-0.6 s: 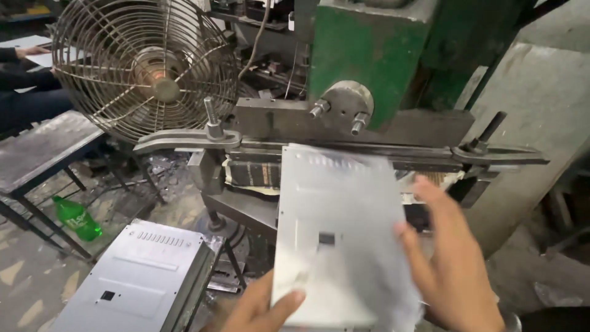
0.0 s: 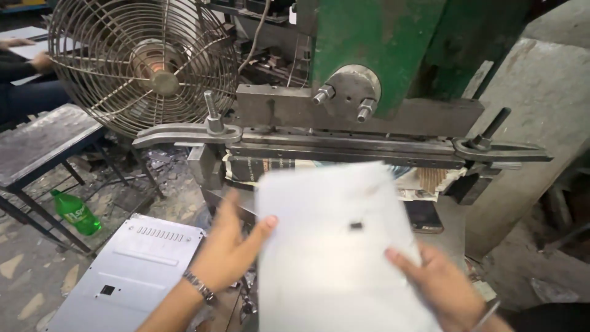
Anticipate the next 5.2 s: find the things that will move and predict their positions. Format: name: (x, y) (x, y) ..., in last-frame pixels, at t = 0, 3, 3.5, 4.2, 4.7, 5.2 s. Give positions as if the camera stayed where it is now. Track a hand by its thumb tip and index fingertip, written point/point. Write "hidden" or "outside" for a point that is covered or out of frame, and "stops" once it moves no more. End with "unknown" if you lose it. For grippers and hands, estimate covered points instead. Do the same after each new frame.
grey vented metal panel: (339, 258) hidden (343, 315) stops
grey vented metal panel: (131, 279) hidden (357, 208) (359, 207) (358, 246) (330, 250)
left hand: (272, 220)/(249, 195) (204, 296)/(236, 285) (297, 185)/(298, 204) (295, 184)/(304, 192) (321, 260)/(320, 244) (300, 203)/(269, 161)

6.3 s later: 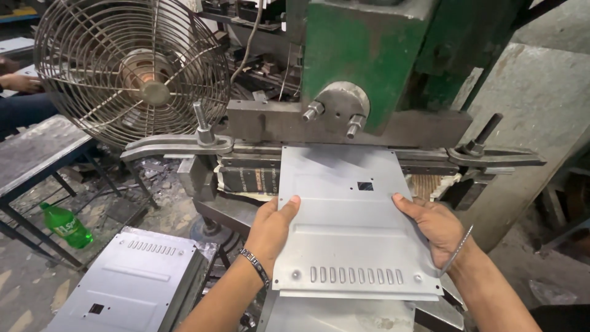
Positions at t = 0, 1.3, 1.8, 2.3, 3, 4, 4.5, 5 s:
grey vented metal panel: (348, 212) (333, 320) stops
grey vented metal panel: (122, 295) hidden (312, 246) (343, 213) (348, 213) (285, 315) (345, 212) (346, 214)

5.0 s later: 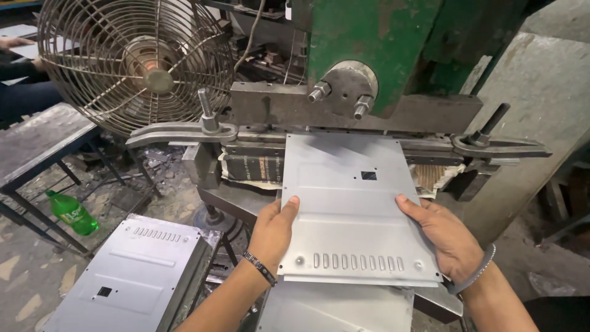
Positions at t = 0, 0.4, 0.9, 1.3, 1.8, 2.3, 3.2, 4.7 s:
grey vented metal panel: (352, 203) (352, 204) (348, 265) (328, 317) (328, 309) (329, 318) (324, 318) hidden
grey vented metal panel: (127, 280) (127, 280) (127, 280) (127, 280) (127, 280) (127, 280) (127, 280) (279, 285)
left hand: (295, 198)/(307, 199) (296, 200)/(305, 203) (276, 264)/(269, 242) (277, 287)/(269, 284) (286, 263)/(274, 263) (291, 265)/(286, 267) (288, 264)/(287, 266) (192, 326)/(213, 314)
right hand: (401, 199)/(387, 209) (400, 201)/(387, 209) (427, 279)/(441, 273) unknown

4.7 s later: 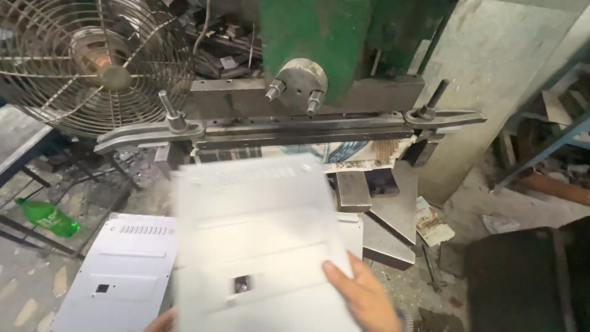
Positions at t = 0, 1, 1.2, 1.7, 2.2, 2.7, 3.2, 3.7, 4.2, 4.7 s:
grey vented metal panel: (263, 258) (320, 183) (321, 184) (321, 184) (304, 274) (321, 177) (321, 178) (320, 176) (315, 246) (308, 268)
left hand: (190, 303)/(209, 290) (271, 184)/(282, 181) (271, 185)/(282, 182) (279, 202)/(280, 197) (269, 222)/(273, 188) (272, 176)/(271, 171) (271, 175)/(271, 171) (272, 178)/(264, 171) (264, 244)/(241, 222) (265, 243)/(248, 237)
right hand: (326, 262)/(314, 247) (362, 182)/(353, 185) (363, 182)/(352, 185) (359, 182)/(369, 169) (306, 247)/(315, 233) (357, 163)/(350, 170) (356, 162)/(350, 171) (358, 160)/(352, 164) (352, 235)/(379, 213) (333, 264)/(366, 254)

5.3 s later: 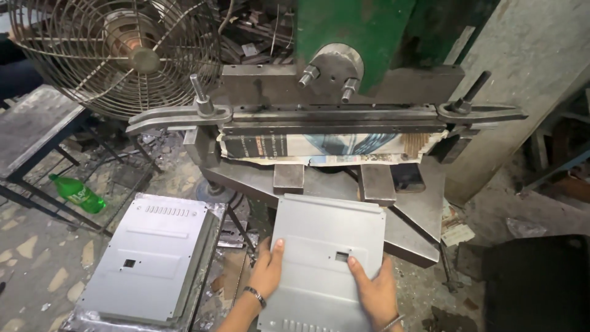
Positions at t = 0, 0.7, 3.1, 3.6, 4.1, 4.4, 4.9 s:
grey vented metal panel: (147, 256) (147, 256) (147, 256) (144, 261) (141, 263) (140, 264) (98, 242)
left hand: (280, 241)/(270, 236) (293, 236)/(292, 240) unknown
right hand: (351, 258)/(375, 251) (365, 265)/(371, 264) (334, 272)/(337, 264) (361, 278)/(364, 271) (336, 277)/(338, 269) (348, 280)/(350, 275) (349, 276)/(346, 273)

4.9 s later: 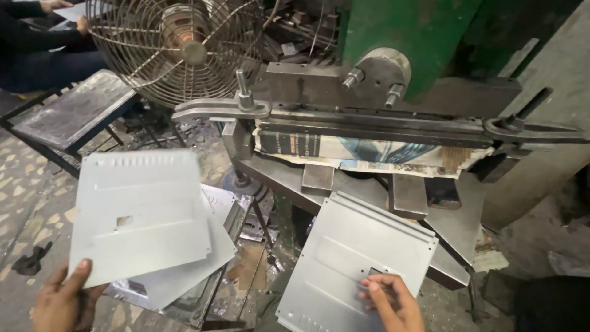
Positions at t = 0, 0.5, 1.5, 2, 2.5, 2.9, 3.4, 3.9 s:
grey vented metal panel: (143, 217) (373, 186) (384, 184) (359, 279) (381, 179) (383, 174) (382, 176) (380, 203)
left hand: (88, 263)/(91, 257) (312, 223)/(312, 210) (337, 188)/(337, 185) (311, 223)/(316, 198) (331, 158)/(327, 158) (333, 156)/(326, 163) (333, 158)/(328, 159) (326, 192)/(323, 181)
right hand: (376, 286)/(372, 281) (419, 201)/(406, 203) (434, 191)/(432, 187) (357, 254)/(363, 235) (421, 164)/(424, 168) (422, 162)/(421, 170) (421, 163)/(420, 171) (427, 205)/(430, 201)

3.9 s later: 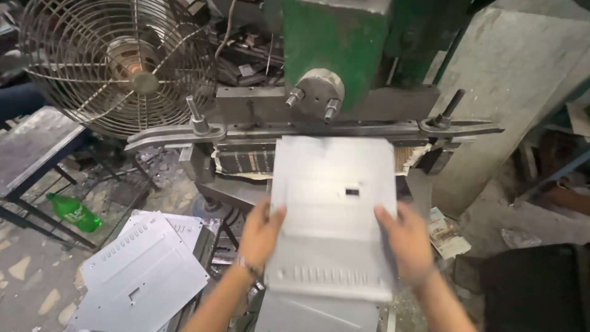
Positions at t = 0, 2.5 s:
grey vented metal panel: (334, 214) (328, 276)
right hand: (376, 210)/(379, 206) (368, 275)/(363, 265)

